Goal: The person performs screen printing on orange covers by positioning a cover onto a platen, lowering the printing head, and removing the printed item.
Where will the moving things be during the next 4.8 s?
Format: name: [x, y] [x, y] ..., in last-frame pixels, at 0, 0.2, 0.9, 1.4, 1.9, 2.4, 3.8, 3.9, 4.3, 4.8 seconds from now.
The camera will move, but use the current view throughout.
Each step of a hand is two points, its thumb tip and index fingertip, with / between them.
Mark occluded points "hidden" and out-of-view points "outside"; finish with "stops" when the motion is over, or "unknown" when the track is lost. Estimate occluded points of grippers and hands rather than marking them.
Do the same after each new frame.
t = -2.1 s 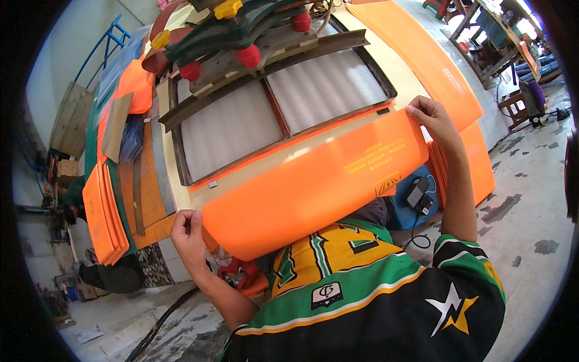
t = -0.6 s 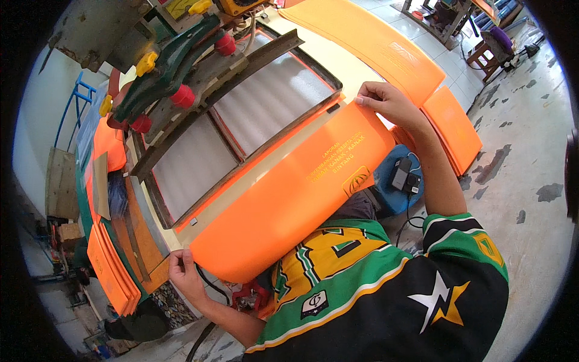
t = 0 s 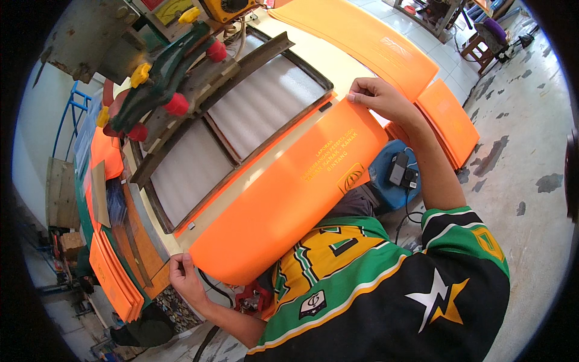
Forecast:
orange cover with gold print: [288, 195] [285, 198] [288, 203] [292, 201] [291, 203] [292, 202] [288, 208] [287, 206] [264, 210] [264, 211]
white foam sheet: [214, 125] [214, 125] [213, 125] [214, 124] hidden hidden [211, 127] [211, 127] [206, 135] hidden
left hand: [185, 253]/[190, 263] [184, 254]/[190, 264] [191, 256]/[194, 264] [192, 252]/[196, 260] [190, 253]/[194, 261] [191, 251]/[194, 259] [195, 253]/[198, 261] [194, 249]/[197, 257] [187, 194]/[180, 187] [195, 188]/[191, 195]
right hand: [349, 96]/[356, 100] [333, 78]/[339, 75] [251, 133]/[240, 89] [251, 134]/[230, 108] unknown

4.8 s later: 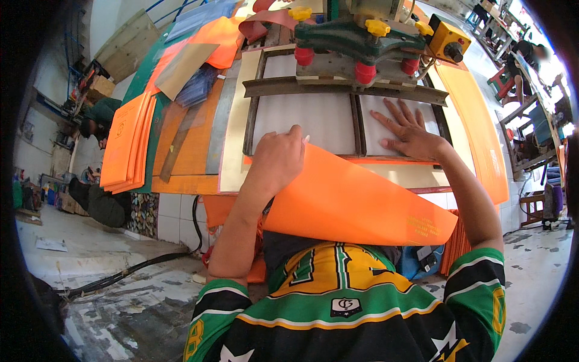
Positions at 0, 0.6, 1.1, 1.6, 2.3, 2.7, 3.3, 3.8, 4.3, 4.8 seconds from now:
orange cover with gold print: [348, 204] [350, 205] [352, 202] [362, 210] [360, 211] [360, 211] [359, 210] [358, 211] [357, 212] [374, 228]
left hand: [308, 139]/[296, 141] [307, 135]/[295, 136] [309, 134]/[297, 135] [301, 137]/[291, 139] [298, 133]/[286, 135] [296, 132]/[286, 134] [295, 129]/[282, 134] [296, 130]/[282, 134] [295, 137]/[280, 143] [293, 213]/[283, 209]

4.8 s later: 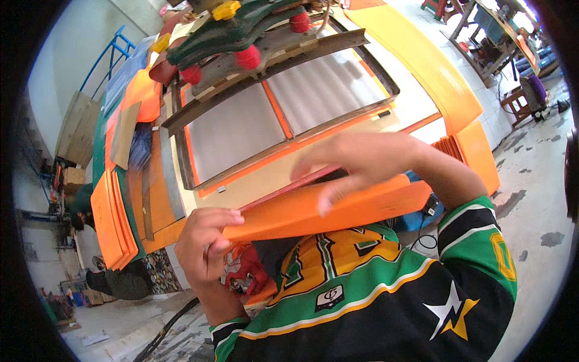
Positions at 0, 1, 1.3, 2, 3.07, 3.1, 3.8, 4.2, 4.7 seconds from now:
orange cover with gold print: [321, 214] [325, 217] [323, 187] [315, 180] [292, 150] [293, 146] [285, 132] [273, 121] [261, 116]
left hand: [228, 234]/[225, 231] [116, 284]/[126, 285] [175, 217]/[180, 229] [196, 196]/[201, 208] [182, 153]/[184, 149] [182, 151]/[184, 147] [176, 111]/[180, 109] [170, 100]/[174, 99] [163, 101]/[167, 98]
right hand: [323, 206]/[310, 173] [448, 150]/[449, 139] [417, 103]/[419, 113] [400, 93]/[401, 98] [379, 60]/[378, 65] [380, 59]/[378, 64] [354, 36]/[355, 39] [335, 25]/[338, 30] [329, 21]/[332, 22]

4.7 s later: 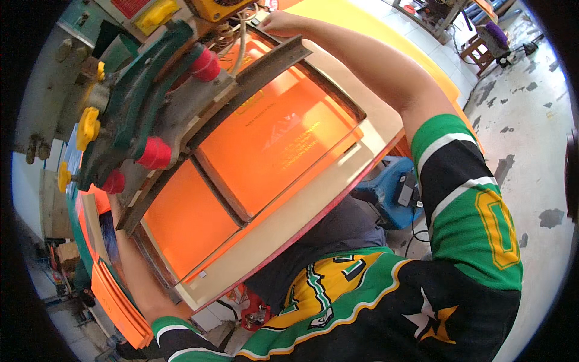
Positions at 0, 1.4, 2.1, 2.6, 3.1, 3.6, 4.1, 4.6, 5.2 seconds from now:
orange cover with gold print: [215, 163] [210, 168] [234, 162] [235, 153] [240, 150] [239, 151] [221, 156] [218, 154] [215, 160]
left hand: [117, 176]/[120, 170] [116, 183]/[119, 175] [118, 174]/[120, 165] [124, 166]/[128, 160] [120, 167]/[125, 162] [122, 164]/[125, 156] [119, 169]/[122, 162] stops
right hand: [259, 32]/[262, 31] [252, 39]/[259, 40] [258, 32]/[263, 32] [268, 23]/[262, 17] [269, 23]/[265, 23] [266, 25]/[263, 25] [259, 33]/[268, 34] [254, 34]/[252, 33] [248, 38]/[247, 33]

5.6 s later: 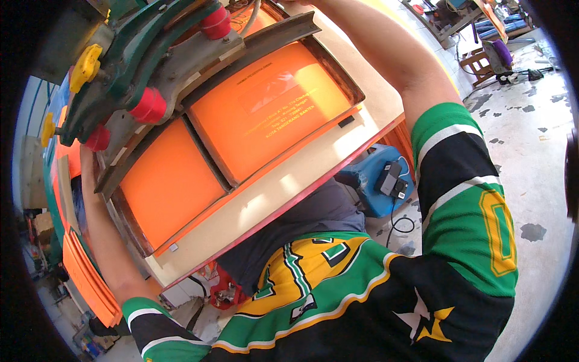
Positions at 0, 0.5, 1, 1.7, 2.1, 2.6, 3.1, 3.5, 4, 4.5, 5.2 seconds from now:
left hand: [97, 133]/[101, 125] [98, 136]/[102, 128] [100, 135]/[103, 127] [102, 134]/[105, 125] [99, 135]/[103, 127] [98, 133]/[101, 125] [99, 134]/[102, 126] [101, 134]/[103, 128] [102, 190]/[99, 181] [113, 214]/[108, 202] [125, 205]/[125, 195]
right hand: [261, 2]/[269, 0] [261, 1]/[270, 3] [260, 0]/[264, 1] [263, 1]/[270, 4] [255, 4]/[268, 7] outside/[267, 2] [249, 0]/[256, 1] [261, 5]/[263, 4] [289, 16]/[284, 6] [323, 31]/[317, 24] [320, 36]/[326, 42]

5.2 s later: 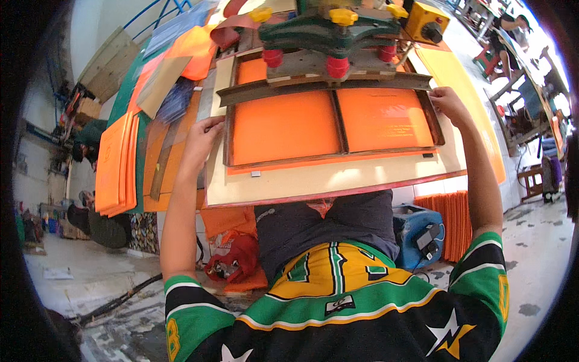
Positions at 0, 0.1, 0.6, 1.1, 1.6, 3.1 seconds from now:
left hand: [220, 125]/[223, 119] [221, 125]/[224, 120] [222, 126]/[225, 121] [222, 124]/[225, 121] [224, 123]/[223, 124] [226, 112]/[224, 115]

